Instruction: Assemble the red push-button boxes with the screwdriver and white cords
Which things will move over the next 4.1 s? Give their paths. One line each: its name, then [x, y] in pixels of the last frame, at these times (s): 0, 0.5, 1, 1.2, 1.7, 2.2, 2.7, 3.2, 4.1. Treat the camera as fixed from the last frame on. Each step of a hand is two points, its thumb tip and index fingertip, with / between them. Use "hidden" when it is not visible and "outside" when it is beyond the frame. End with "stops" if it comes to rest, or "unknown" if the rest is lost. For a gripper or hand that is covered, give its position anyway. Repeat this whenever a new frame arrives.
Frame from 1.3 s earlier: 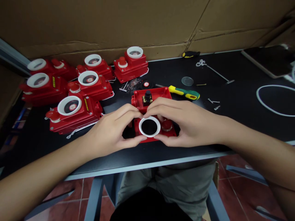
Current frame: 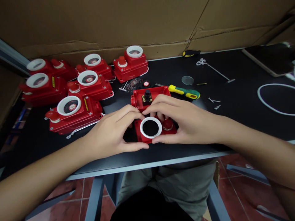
right hand: [152, 143]/[144, 119] [153, 138]/[146, 121] [151, 141]/[142, 120] [149, 139]/[142, 118] [153, 139]/[142, 117] [149, 136]/[142, 115] [148, 140]/[142, 115] [150, 139]/[143, 115] [159, 135]/[139, 120]

